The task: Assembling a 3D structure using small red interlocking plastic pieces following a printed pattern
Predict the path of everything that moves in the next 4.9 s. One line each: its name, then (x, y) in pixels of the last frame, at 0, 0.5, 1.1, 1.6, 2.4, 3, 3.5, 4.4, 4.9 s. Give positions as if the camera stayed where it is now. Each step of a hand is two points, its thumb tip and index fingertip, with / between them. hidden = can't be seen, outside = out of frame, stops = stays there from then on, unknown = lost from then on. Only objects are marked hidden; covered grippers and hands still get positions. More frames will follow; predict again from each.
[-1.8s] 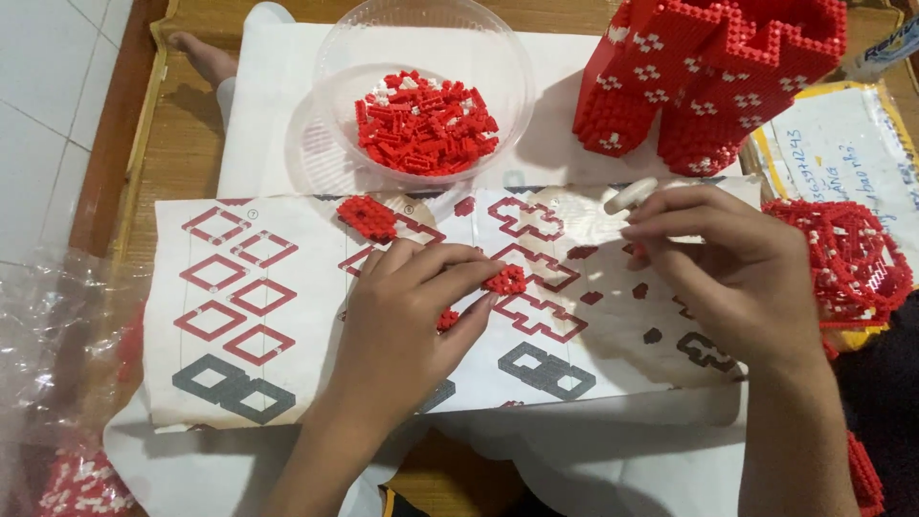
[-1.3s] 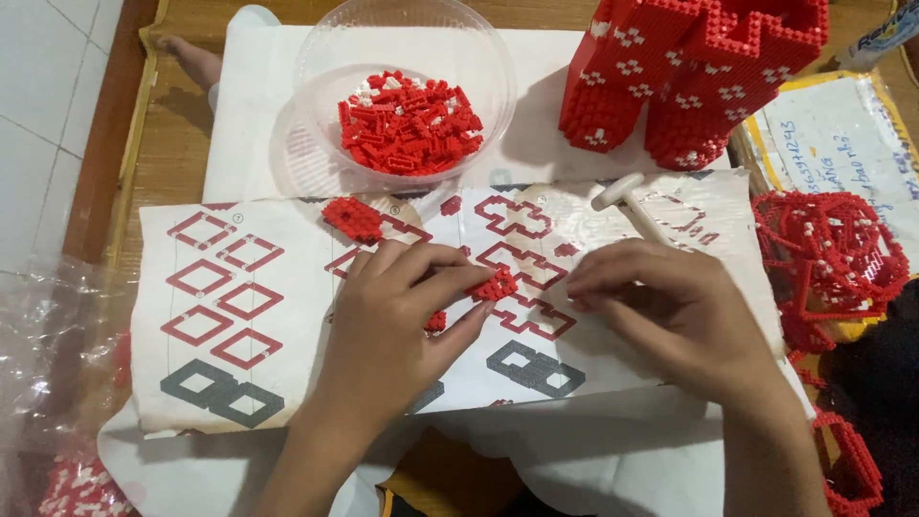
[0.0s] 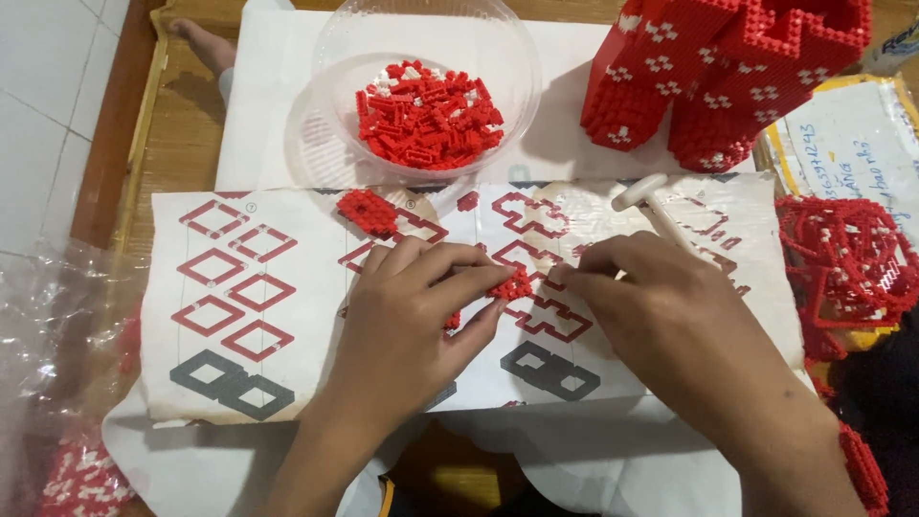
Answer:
red brick assembly, stepped shape: (513, 283) (511, 284) (511, 283) (511, 282) (515, 284) (516, 281) (515, 283) (511, 272) (628, 213)
small flat red brick piece: (452, 320) (452, 320) (452, 320) (452, 320) (452, 320) (452, 320) (446, 320) (434, 320) (488, 298)
left hand: (498, 301)/(508, 272) (500, 302)/(508, 273) (497, 301)/(508, 269) (496, 300)/(507, 268) (496, 300)/(507, 271) (498, 301)/(506, 286) (488, 298)/(499, 289) (440, 339)/(417, 307) (561, 260)/(548, 228)
right hand: (594, 299)/(563, 279) (588, 266)/(575, 265) (568, 285)/(557, 262) (550, 295)/(535, 273) (545, 291)/(530, 273) (545, 285)/(536, 286) (542, 316)/(531, 279) (521, 287)/(507, 254) (628, 229)/(640, 155)

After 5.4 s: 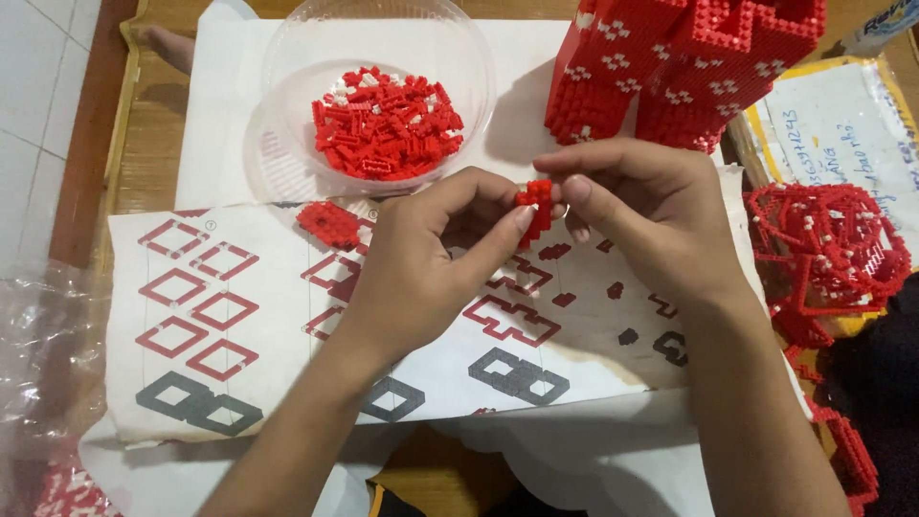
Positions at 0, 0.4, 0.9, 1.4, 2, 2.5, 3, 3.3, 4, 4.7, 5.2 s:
red brick assembly, stepped shape: (536, 210) (534, 206) (530, 199) (606, 164) (614, 154) (601, 171) (578, 182) (578, 185) (573, 186) (555, 196) (560, 191)
small flat red brick piece: (434, 313) (434, 313) (434, 313) (434, 313) (525, 216) (548, 187) (549, 175) (544, 171) (546, 176) (548, 182) (558, 186)
left hand: (529, 215)/(534, 218) (530, 211)/(535, 214) (518, 213)/(523, 203) (434, 278)/(433, 263) (541, 228)/(546, 195) (539, 205)/(557, 158) (538, 197)/(548, 149) (534, 193)/(539, 145) (534, 199)/(543, 156) (533, 197)/(551, 161) (552, 225)/(522, 169)
right hand: (563, 185)/(542, 163) (604, 154)/(574, 157) (576, 172)/(553, 160) (602, 166)/(598, 174) (614, 157)/(619, 144) (606, 172)/(593, 158) (573, 193)/(581, 166) (577, 196)/(587, 167) (573, 198)/(583, 162) (562, 200)/(567, 157) (558, 209)/(554, 182)

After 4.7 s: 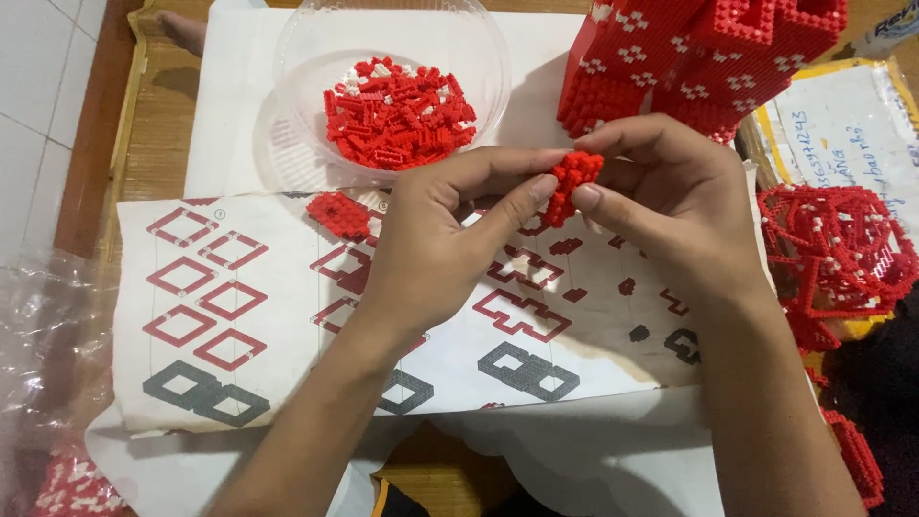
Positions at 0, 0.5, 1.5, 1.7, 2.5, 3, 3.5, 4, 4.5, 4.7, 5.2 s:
red brick assembly, stepped shape: (572, 188) (577, 183) (569, 199) (572, 208) (593, 187) (566, 196) (549, 200) (547, 213) (520, 208) (493, 195) (454, 183)
red brick assembly, oval shape: (339, 215) (339, 215) (339, 215) (339, 215) (370, 244) (516, 206) (508, 212) (503, 232) (467, 216) (438, 205) (399, 196)
small flat red brick piece: (567, 172) (578, 176) (577, 191) (582, 202) hidden hidden hidden hidden hidden hidden hidden
left hand: (551, 188)/(569, 152) (570, 217)/(539, 160) (572, 220)/(518, 176) (582, 231)/(524, 188) (396, 262)/(370, 220) (534, 228)/(529, 171) (526, 232)/(520, 169) (527, 246)/(515, 200) (515, 235)/(477, 167) (490, 225)/(435, 157) (451, 214)/(387, 160)
right hand: (577, 193)/(583, 150) (573, 202)/(570, 175) (570, 229)/(576, 173) (572, 220)/(578, 186) (598, 180)/(586, 161) (549, 213)/(563, 181) (540, 219)/(536, 182) (540, 240)/(548, 213) (616, 160)/(584, 139) (869, 101)/(759, 86) (884, 97)/(788, 105)

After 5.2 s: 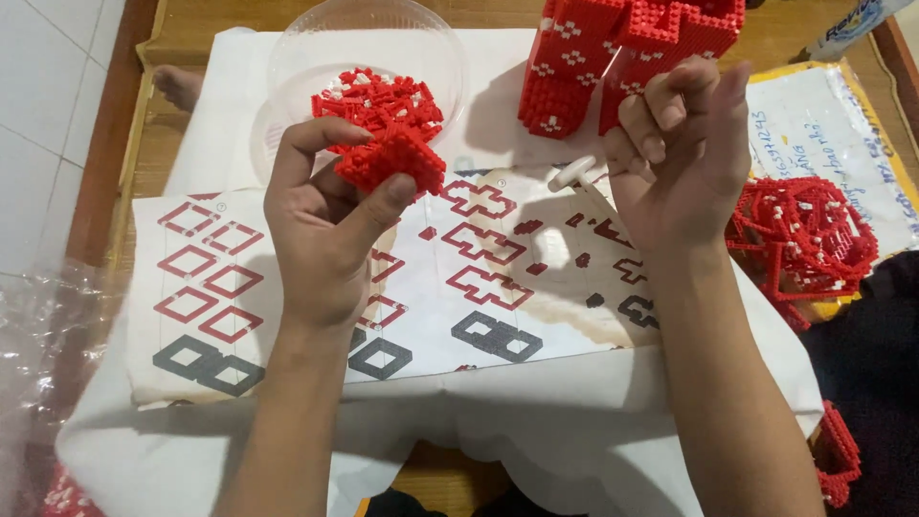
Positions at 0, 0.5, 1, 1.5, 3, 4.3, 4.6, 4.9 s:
red brick assembly, stepped shape: (414, 159) (413, 166) (387, 154) (502, 237) (404, 231) (388, 225) (388, 225) (394, 234)
red brick assembly, oval shape: (366, 167) (362, 175) (339, 166) (471, 236) (368, 233) (351, 228) (351, 228) (358, 238)
small white plastic hammer: (605, 210) (605, 210) (605, 210) (605, 210) (578, 203) stops
left hand: (411, 184)/(358, 142) (409, 190)/(357, 140) (375, 171)/(342, 136) (492, 250)/(496, 223) (396, 245)/(395, 206) (379, 237)/(375, 203) (378, 237)/(373, 201) (383, 243)/(385, 209)
right hand: (738, 74)/(676, 86) (813, 70)/(730, 66) (841, 80)/(756, 67) outside/(905, 95) (592, 211)/(600, 205) (695, 191)/(694, 187) unknown

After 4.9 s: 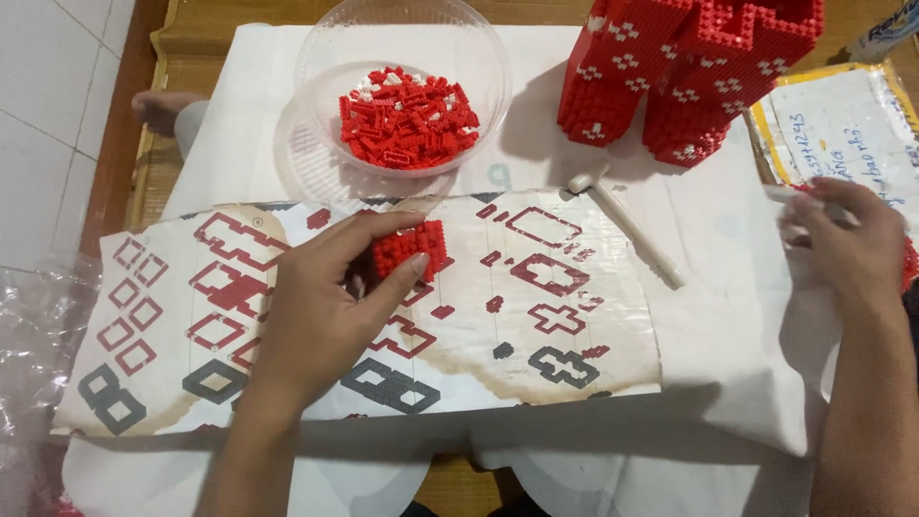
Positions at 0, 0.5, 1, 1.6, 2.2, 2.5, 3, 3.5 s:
red brick assembly, stepped shape: (429, 248) (435, 252) (435, 258) (505, 155) (501, 109) stops
red brick assembly, oval shape: (393, 254) (396, 264) (398, 260) (310, 161) (320, 112) stops
left hand: (420, 261)/(421, 223) (423, 257)/(417, 206) (407, 294)/(395, 227) (317, 194)/(302, 159) (323, 146)/(307, 117) (324, 150)/(304, 105) (334, 148)/(305, 102) (325, 147)/(306, 100)
right hand: (789, 200)/(798, 189) (714, 243)/(711, 229) (430, 286)/(426, 238) (492, 179)/(518, 153) (505, 125)/(516, 118) (506, 123)/(511, 112) (513, 123)/(517, 123) (757, 41)/(701, 94)

